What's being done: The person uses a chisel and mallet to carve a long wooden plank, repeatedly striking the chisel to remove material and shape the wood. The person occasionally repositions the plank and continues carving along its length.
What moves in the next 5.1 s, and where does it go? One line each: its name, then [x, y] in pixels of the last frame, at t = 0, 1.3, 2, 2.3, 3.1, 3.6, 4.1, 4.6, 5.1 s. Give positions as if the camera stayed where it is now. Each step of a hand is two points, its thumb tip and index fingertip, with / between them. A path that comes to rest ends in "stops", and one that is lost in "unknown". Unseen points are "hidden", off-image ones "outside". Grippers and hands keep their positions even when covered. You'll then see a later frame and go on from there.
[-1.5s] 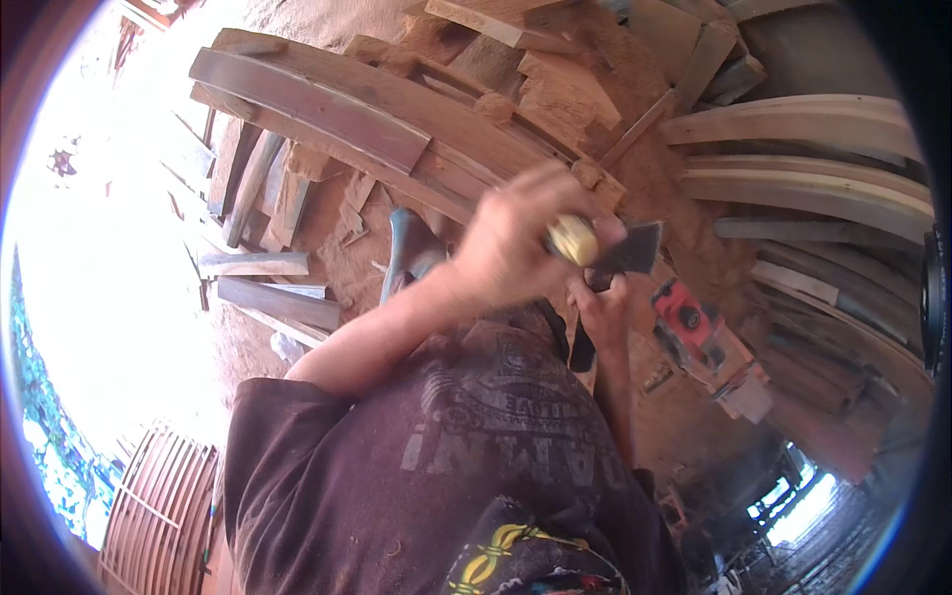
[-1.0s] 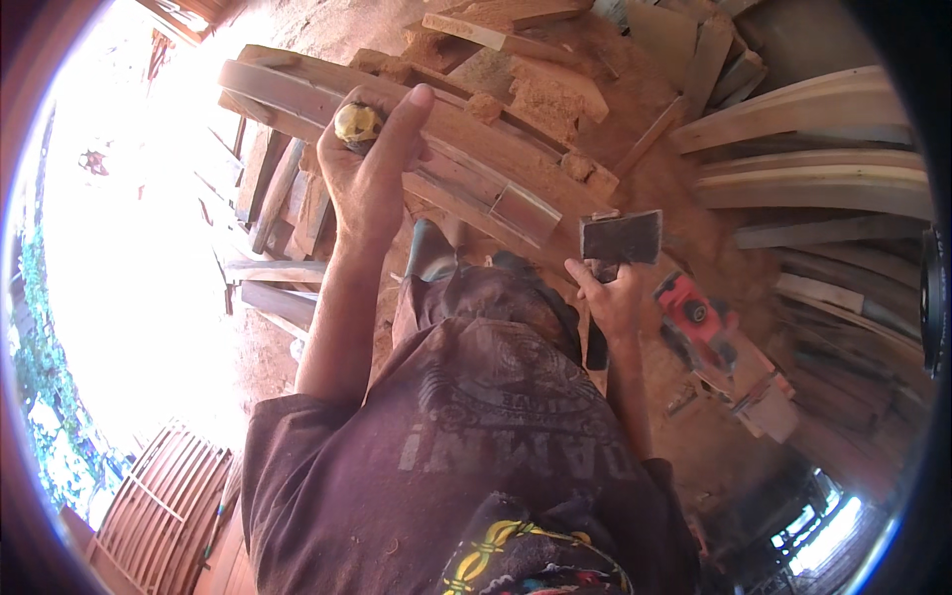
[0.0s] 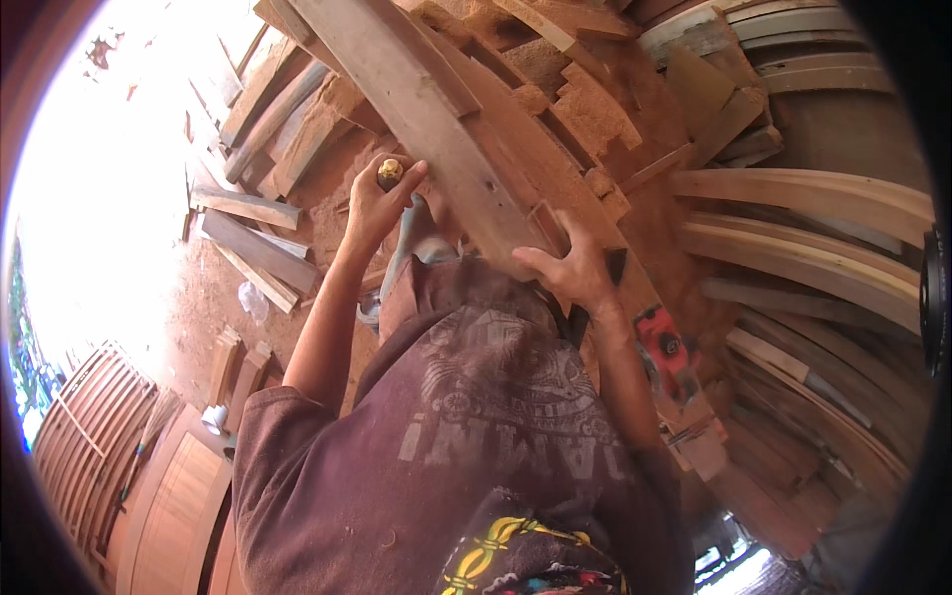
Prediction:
yellow-handled chisel: [390, 176] [402, 196] [371, 179] [372, 186] [427, 181] [459, 192] [473, 190] [454, 163] [437, 146]
long notched wooden plank with grey patches: [431, 126] [464, 136] [434, 127] [434, 130] [543, 158] [587, 163] [596, 181] [574, 183] [525, 181]
left hand: [423, 168]/[413, 172] [429, 156]/[429, 169] [394, 127]/[388, 138] [391, 131]/[385, 154] [447, 109]/[450, 138] [495, 123]/[482, 154] [520, 147]/[497, 167] [503, 143]/[482, 161] [492, 138]/[453, 142]
right hand: [520, 255]/[540, 217] [544, 253]/[581, 207] [536, 252]/[574, 194] [537, 258]/[574, 195] [632, 364]/[745, 319] [647, 380]/[760, 341] [649, 377]/[743, 332] [633, 371]/[709, 316] [595, 342]/[624, 295]

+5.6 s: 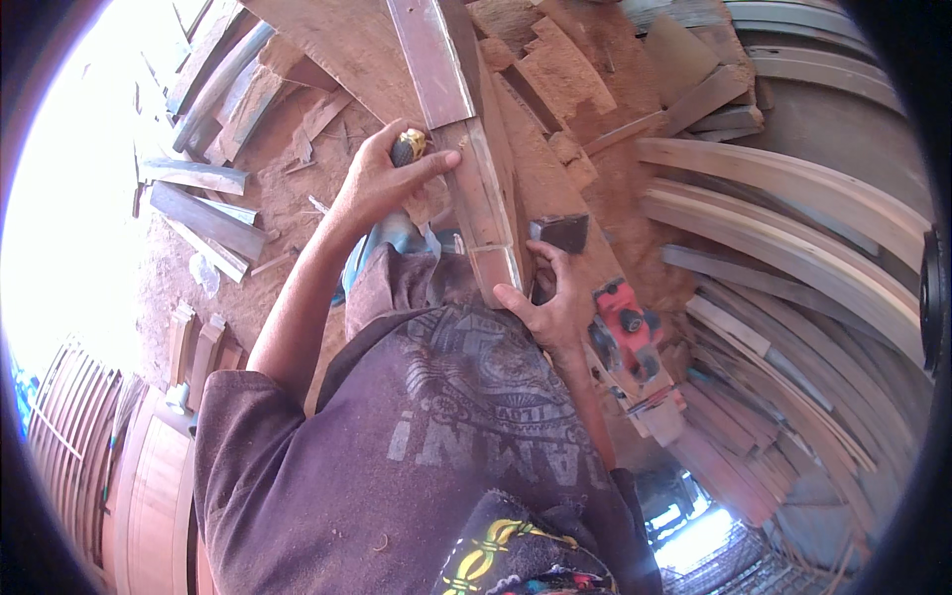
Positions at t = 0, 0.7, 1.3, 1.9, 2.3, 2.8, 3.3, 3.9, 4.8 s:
yellow-handled chisel: [409, 150] [389, 173] [368, 174] [408, 85] [424, 134] [422, 151] [411, 136] [534, 305] [543, 297]
steel hatchet with dark handle (mallet): [556, 247] [556, 247] [556, 247] [556, 247] [556, 247] [556, 247] [567, 277] [610, 337] [631, 439]
long notched wooden plank with grey patches: [464, 126] [458, 127] [444, 98] [453, 87] [443, 88] [454, 114] stops
left hand: [457, 157]/[433, 148] [443, 169]/[423, 164] [409, 166]/[391, 170] [397, 94]/[483, 38] [407, 139]/[490, 92] [402, 162]/[487, 106] [394, 140]/[476, 80] [551, 344]/[568, 337] [567, 327]/[573, 318]
right hand: [499, 289]/[528, 245] [480, 285]/[521, 239] [463, 235]/[514, 193] [465, 234]/[512, 187] [474, 271]/[516, 231] [502, 274]/[552, 231] [542, 297]/[567, 282] [570, 327]/[580, 327] [614, 399]/[605, 403]

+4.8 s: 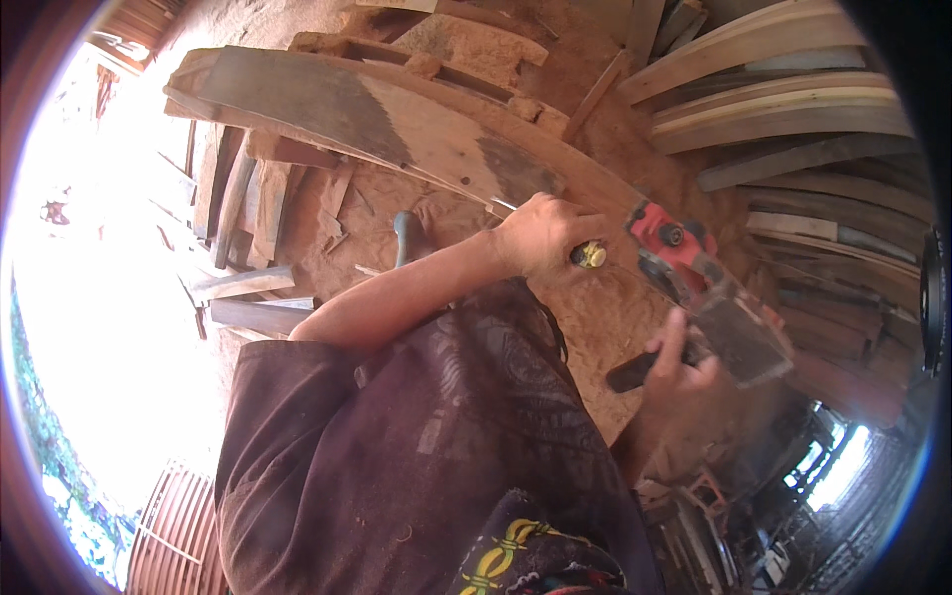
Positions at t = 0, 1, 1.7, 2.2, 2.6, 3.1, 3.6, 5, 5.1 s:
yellow-handled chisel: [558, 238] [549, 238] [546, 248] [518, 235] [475, 184] [371, 171] [435, 134] [452, 148] [442, 139]
steel hatchet with dark handle (mallet): [710, 342] [711, 353] [624, 330] [605, 334] [606, 300] [601, 308] [600, 294] [494, 106] [533, 112]
left hand: [596, 257]/[596, 245] [576, 258]/[584, 247] [569, 279]/[587, 257] [555, 290]/[565, 267] [485, 194]/[477, 165] [406, 156]/[394, 160] [479, 103]/[458, 133] [492, 136]/[484, 140] [477, 129]/[467, 139]
right hand: [679, 313]/[674, 322] [667, 312]/[659, 320] [585, 319]/[596, 323] [570, 329]/[577, 336] [570, 300]/[577, 308] [566, 306]/[573, 319] [564, 297]/[574, 304] [520, 155]/[533, 138] [549, 162]/[559, 141]

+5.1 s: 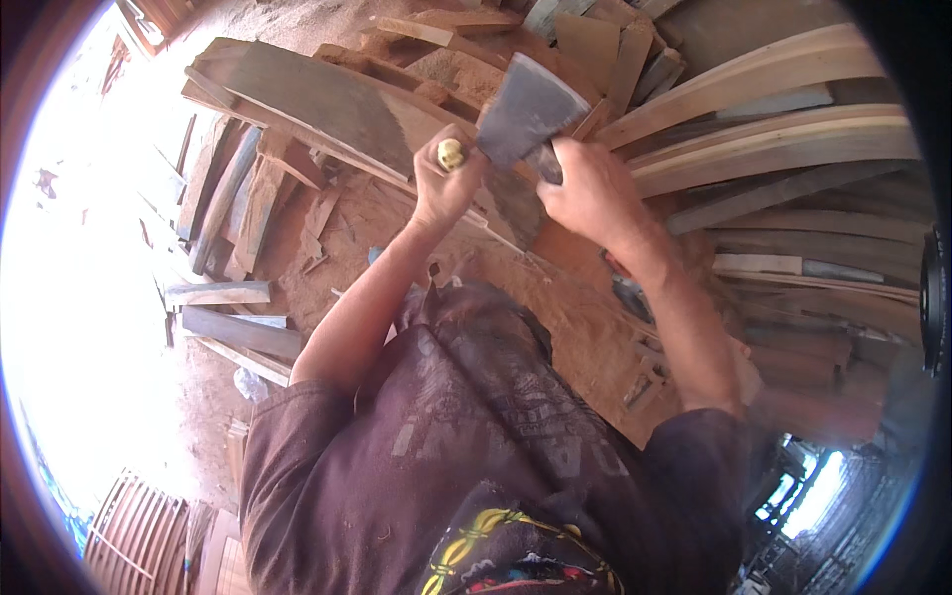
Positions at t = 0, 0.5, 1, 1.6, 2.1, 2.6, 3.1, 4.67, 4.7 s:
yellow-handled chisel: [451, 156] [396, 183] [432, 207] [422, 192] [411, 228] [417, 237] [444, 236] [353, 140] [353, 139]
steel hatchet with dark handle (mallet): [537, 137] [542, 227] [564, 241] [579, 247] stops
left hand: [482, 151]/[473, 159] [382, 150]/[391, 166] [465, 206]/[445, 203] [443, 194]/[437, 192] [425, 224]/[413, 196] [435, 242]/[419, 197] [460, 242]/[458, 226] [376, 144]/[364, 136] [377, 144]/[364, 136]
right hand: [545, 183]/[554, 167] [521, 247]/[526, 239] [529, 250]/[539, 253] [590, 302]/[595, 302] [670, 343]/[670, 344] [669, 343]/[669, 344] [659, 342]/[658, 337] [470, 225]/[441, 232] [471, 224]/[441, 231]

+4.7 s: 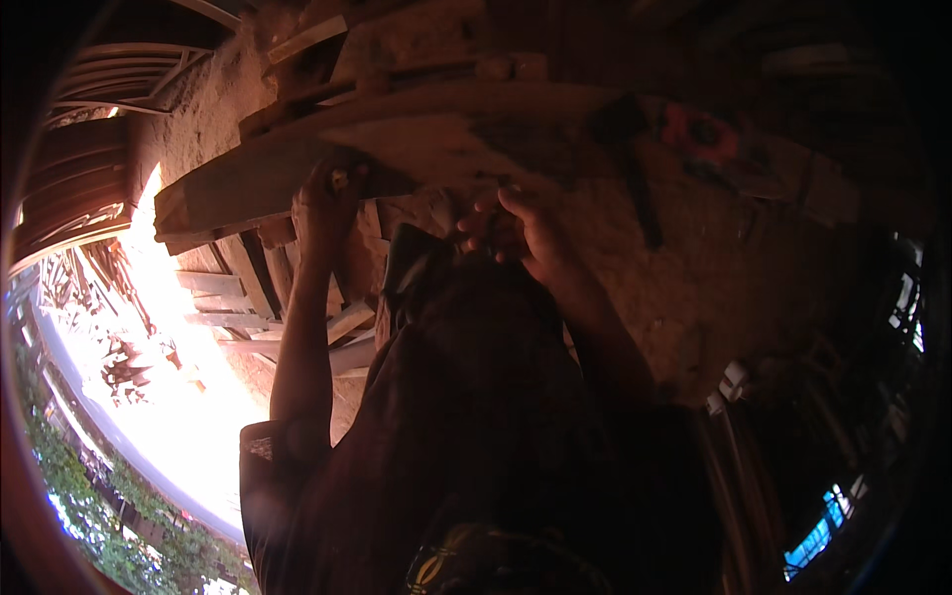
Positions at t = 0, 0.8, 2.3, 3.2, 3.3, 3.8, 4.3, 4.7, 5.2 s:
yellow-handled chisel: [338, 178] [333, 177] [331, 176] [328, 168] [330, 167] [446, 235] [434, 242] [412, 254] [434, 253]
left hand: [361, 168]/[346, 165] [360, 165]/[340, 165] [357, 166]/[338, 166] [359, 162]/[338, 158] [361, 162]/[341, 155] [465, 235]/[460, 223] [459, 234]/[447, 227] [431, 239]/[404, 214] [439, 231]/[393, 187]
right hand: [504, 186]/[480, 207] [501, 183]/[488, 214] [511, 178]/[482, 201] [492, 178]/[478, 199] [486, 185]/[485, 195] [481, 224]/[489, 218] [492, 232]/[496, 229] [645, 138]/[641, 127] [616, 105]/[634, 86]

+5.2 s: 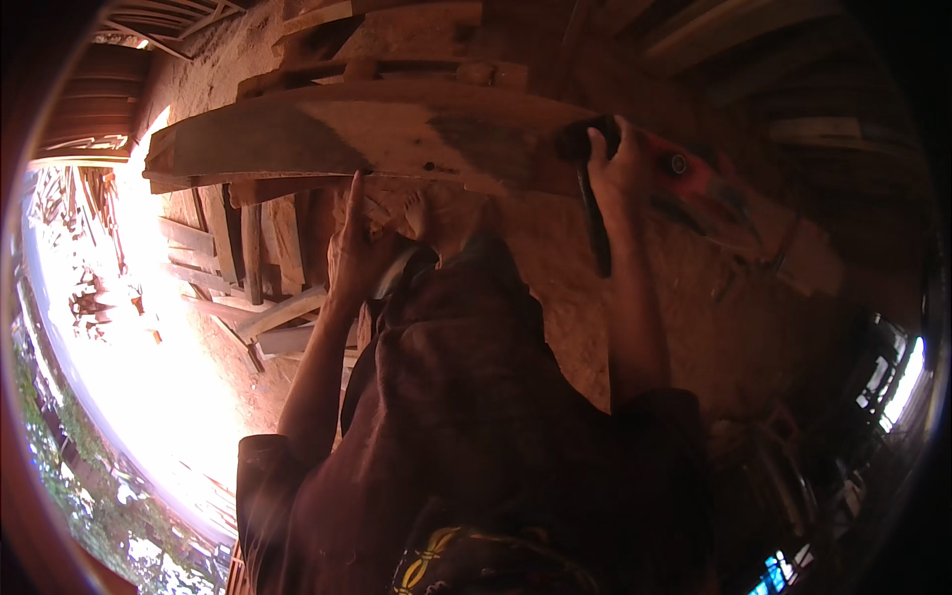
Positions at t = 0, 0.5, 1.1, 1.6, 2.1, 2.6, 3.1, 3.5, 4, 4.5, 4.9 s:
yellow-handled chisel: [381, 245] [402, 248] [414, 238] [452, 202] [457, 180] [465, 175] [473, 192] [342, 139] [315, 129] [327, 128] [336, 124]
steel hatchet with dark handle (mallet): [589, 170] [569, 172] [633, 209] [644, 280] [700, 334] [712, 311] [601, 291] [610, 289] [589, 242] [566, 144] [311, 79]
left hand: [391, 225]/[356, 173] [421, 244]/[407, 207] [461, 247]/[459, 226] [506, 226]/[505, 216] [509, 191]/[506, 178] [508, 183]/[505, 168] [527, 225]/[532, 200] [380, 116]/[380, 129] [347, 96]/[337, 131] [362, 97]/[349, 130] [365, 93]/[357, 119]
right hand: [591, 130]/[613, 115] [554, 168]/[580, 129] [606, 227]/[624, 222] [595, 268]/[610, 286] [698, 278]/[693, 292] [631, 223]/[640, 233] [561, 294]/[574, 301] [567, 291]/[581, 303] [542, 247]/[562, 258] [522, 157]/[544, 182] [386, 93]/[380, 60]

